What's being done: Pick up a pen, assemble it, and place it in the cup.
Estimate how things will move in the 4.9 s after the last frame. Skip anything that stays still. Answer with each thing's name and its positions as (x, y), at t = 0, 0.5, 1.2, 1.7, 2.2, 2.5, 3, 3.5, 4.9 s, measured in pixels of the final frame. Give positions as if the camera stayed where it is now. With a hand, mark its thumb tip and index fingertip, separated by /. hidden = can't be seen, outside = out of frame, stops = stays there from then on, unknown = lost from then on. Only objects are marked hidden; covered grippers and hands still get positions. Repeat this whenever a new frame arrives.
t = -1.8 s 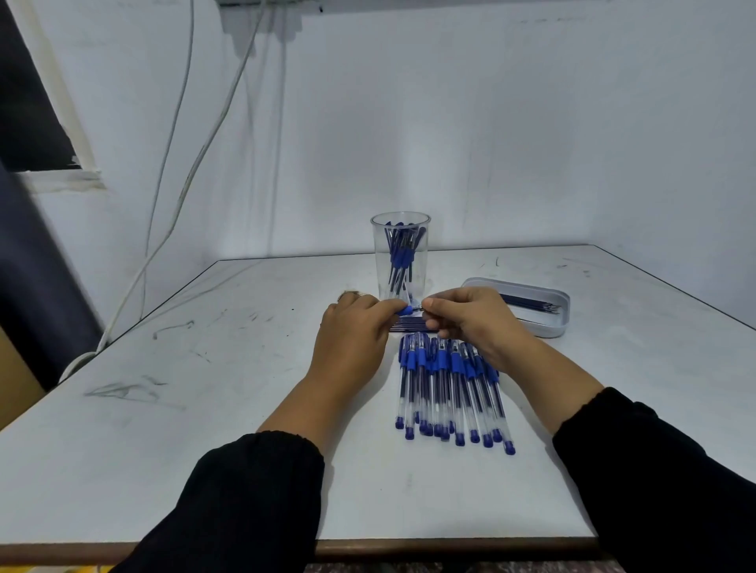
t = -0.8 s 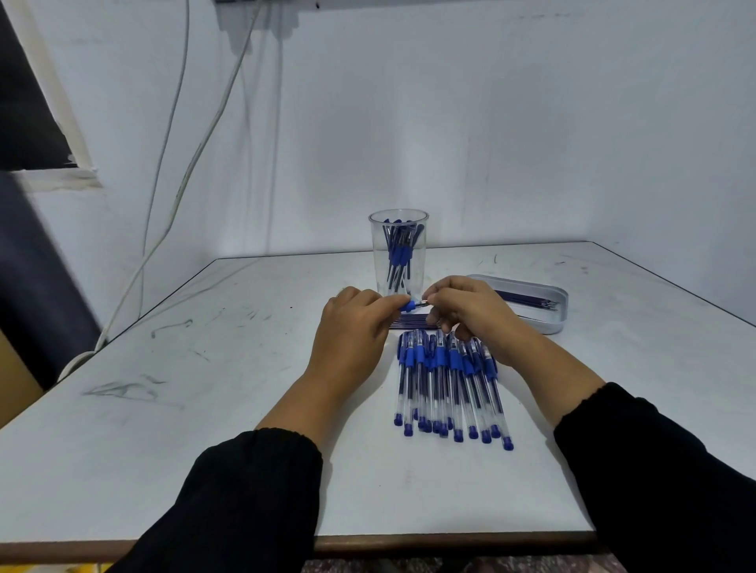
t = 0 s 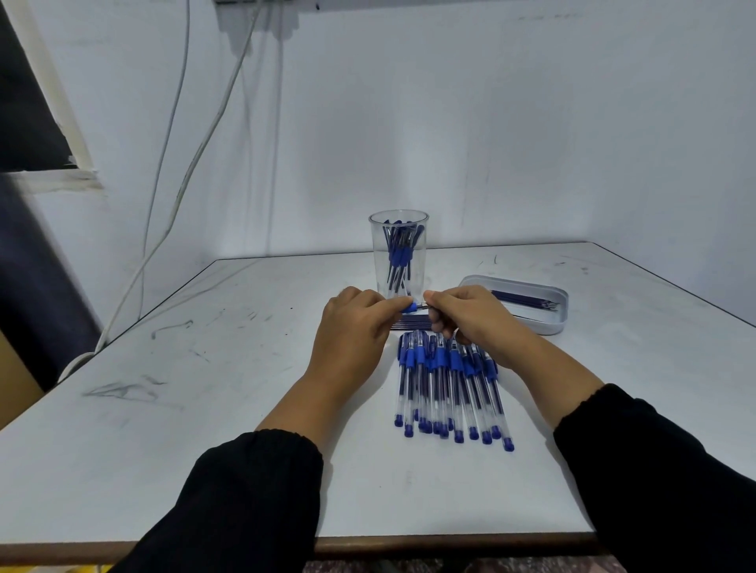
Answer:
blue gel pen: (405, 308) (402, 306) (399, 305) (402, 309) (403, 311) (404, 312) (404, 313) (396, 291) hidden
blue pen cap: hidden (468, 323) (430, 303) (429, 304) (421, 309) (422, 309) (422, 309) (428, 277) hidden
left hand: (393, 313)/(403, 296) (388, 313)/(398, 296) (387, 312)/(395, 296) (390, 310)/(399, 296) (393, 308)/(397, 304) (394, 301)/(398, 303) (394, 301)/(397, 309) (393, 291)/(386, 280) (392, 281)/(364, 251)
right hand: (425, 290)/(426, 319) (477, 321)/(470, 319) (436, 306)/(431, 302) (428, 313)/(424, 298) (426, 314)/(421, 303) (425, 321)/(422, 304) (422, 317)/(418, 299) (437, 280)/(440, 267) (443, 231)/(438, 233)

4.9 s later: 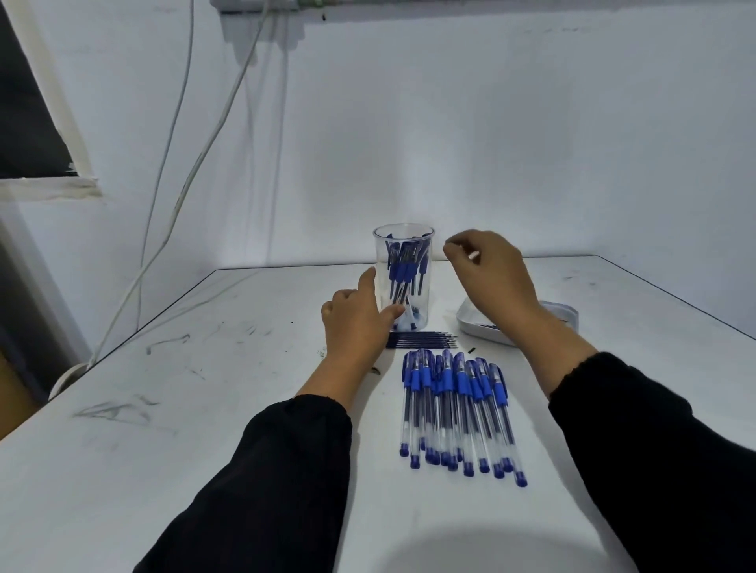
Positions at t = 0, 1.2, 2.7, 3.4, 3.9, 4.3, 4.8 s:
blue gel pen: (507, 422) (496, 370) (385, 348) (366, 343) (379, 333) stops
blue pen cap: hidden (500, 345) (447, 342) (481, 351) hidden hidden hidden
left hand: (396, 297)/(367, 266) (384, 318)/(385, 304) (437, 339)/(435, 329) (398, 323)/(402, 309) (407, 331)/(412, 317) (411, 334)/(416, 324) (407, 333)/(413, 325)
right hand: (451, 248)/(445, 249) (493, 334)/(492, 343) (450, 342)/(444, 332) (492, 339)/(493, 343) (431, 314)/(429, 325) (428, 334)/(429, 327) (429, 334)/(428, 325)

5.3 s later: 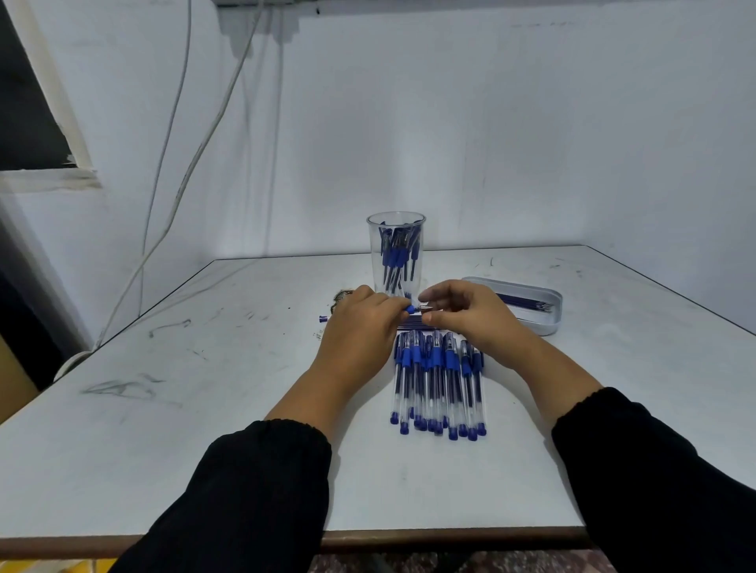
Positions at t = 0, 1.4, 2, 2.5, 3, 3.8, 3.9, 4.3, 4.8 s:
blue gel pen: (372, 313) (367, 314) (366, 312) (366, 312) (319, 299) (322, 299) (323, 299) (351, 306) (355, 308)
thin blue ink refill: hidden hidden hidden (419, 311) (428, 304) (403, 318) stops
left hand: (398, 313)/(403, 306) (395, 310)/(397, 302) (385, 313)/(396, 299) (390, 312)/(401, 296) (334, 298)/(352, 280) (337, 299)/(356, 280) (338, 299)/(356, 280) (367, 308)/(386, 288) (376, 301)/(391, 290)
right hand: (420, 311)/(418, 302) (475, 331)/(462, 332) (466, 310)/(452, 305) (429, 307)/(427, 304) (467, 296)/(462, 299) (437, 310)/(437, 306) (437, 310)/(437, 306) (476, 296)/(471, 296) (496, 312)/(500, 314)

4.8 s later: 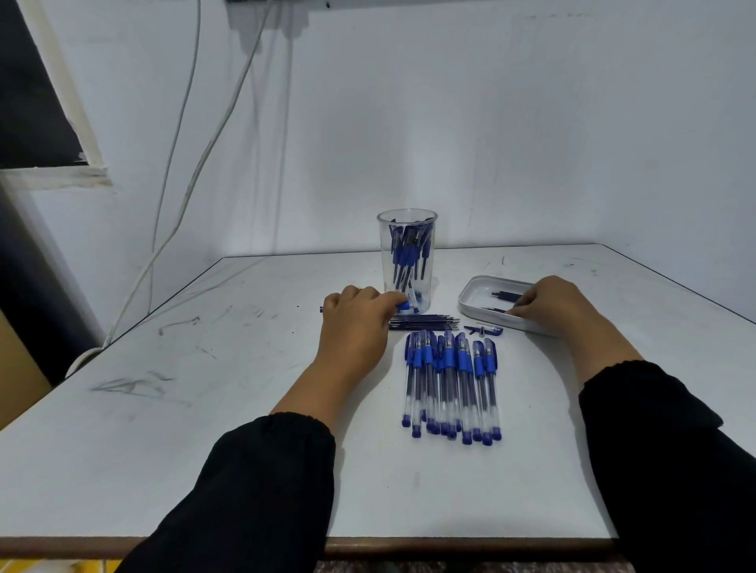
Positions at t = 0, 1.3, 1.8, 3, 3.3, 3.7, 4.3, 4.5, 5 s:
blue gel pen: (365, 307) (366, 304) (365, 304) (380, 309) (372, 306) (378, 308) stops
thin blue ink refill: (502, 311) (454, 303) (456, 302) (431, 307) (435, 296) (427, 301) hidden hidden hidden
left hand: (386, 301)/(402, 289) (388, 299)/(401, 285) (388, 299)/(400, 282) (402, 303)/(407, 292) (394, 297)/(397, 291) (401, 300)/(404, 292) stops
right hand: (509, 312)/(513, 314) (474, 312)/(442, 302) (477, 313)/(443, 299) (435, 306)/(424, 294) (460, 300)/(460, 290) (438, 291)/(435, 309) (478, 331)/(476, 328) (474, 309)/(474, 309) (442, 298)/(442, 297)

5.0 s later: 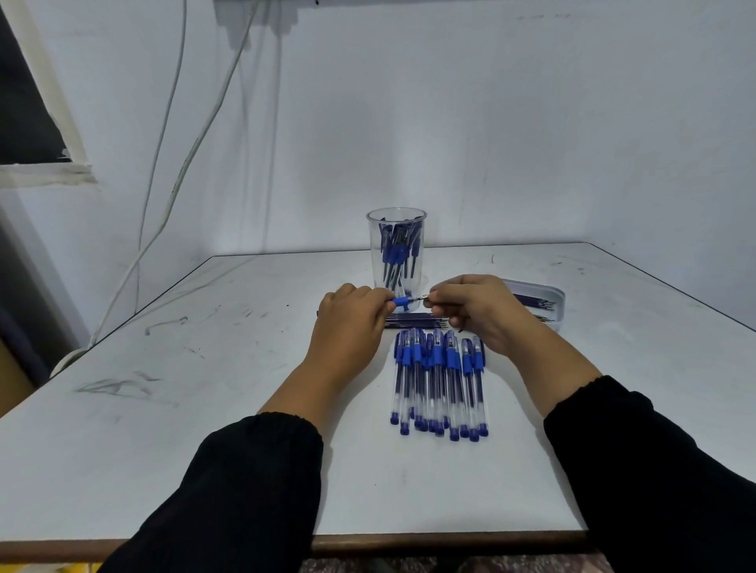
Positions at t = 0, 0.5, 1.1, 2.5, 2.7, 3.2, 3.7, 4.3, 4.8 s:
blue pen cap: (471, 328) (471, 328) (471, 328) (471, 328) (471, 328) (464, 320) (433, 303) (436, 299) (422, 305)
right hand: (430, 296)/(430, 295) (424, 282)/(425, 308) (426, 280)/(422, 311) (433, 285)/(434, 302) (476, 311)/(474, 311) (468, 316)/(466, 315) (437, 302)/(436, 293) (431, 306)/(427, 291) (426, 303)/(420, 295)

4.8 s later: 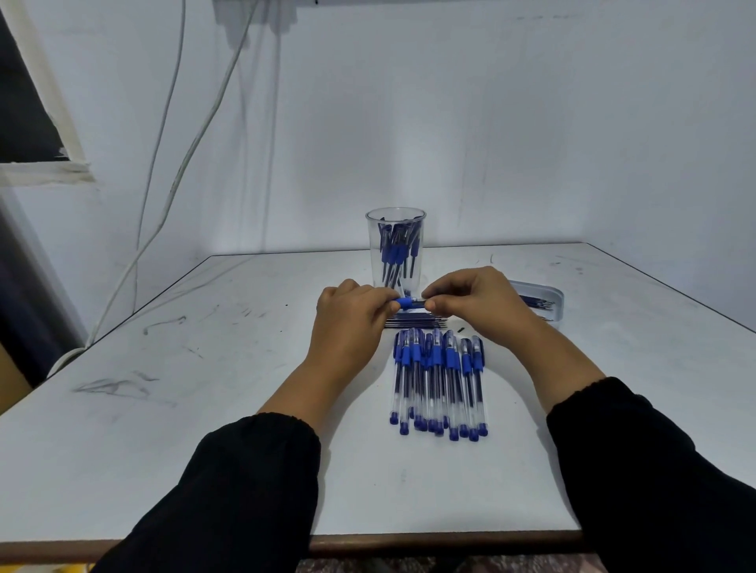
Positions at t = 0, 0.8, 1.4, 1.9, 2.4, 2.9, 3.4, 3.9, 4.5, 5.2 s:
blue gel pen: (382, 306) (407, 270) (411, 218) (406, 254) hidden hidden hidden hidden hidden hidden
blue pen cap: (422, 305) (442, 258) (420, 189) (408, 220) hidden hidden hidden hidden hidden hidden
blue gel pen: (397, 378) (397, 378) (397, 378) (397, 378) (397, 378) (397, 378) (397, 375) (388, 374) (383, 375) (374, 378)
blue gel pen: (405, 384) (405, 384) (405, 384) (405, 384) (405, 384) (405, 384) (403, 379) (395, 379) (391, 380) (382, 384)
left hand: (394, 296)/(397, 287) (373, 280)/(375, 269) (399, 274)/(375, 251) (393, 272)/(367, 249) (382, 296)/(381, 294) (406, 329)/(397, 350) (391, 331)/(385, 348) (398, 338)/(387, 346) (399, 348)/(388, 342) (394, 357)/(378, 352)
right hand: (426, 303)/(420, 295) (455, 251)/(465, 240) (420, 181)/(417, 173) (410, 193)/(412, 215) (460, 297)/(452, 291) (481, 333)/(462, 329) (482, 333)/(462, 330) (473, 331)/(461, 330) stops

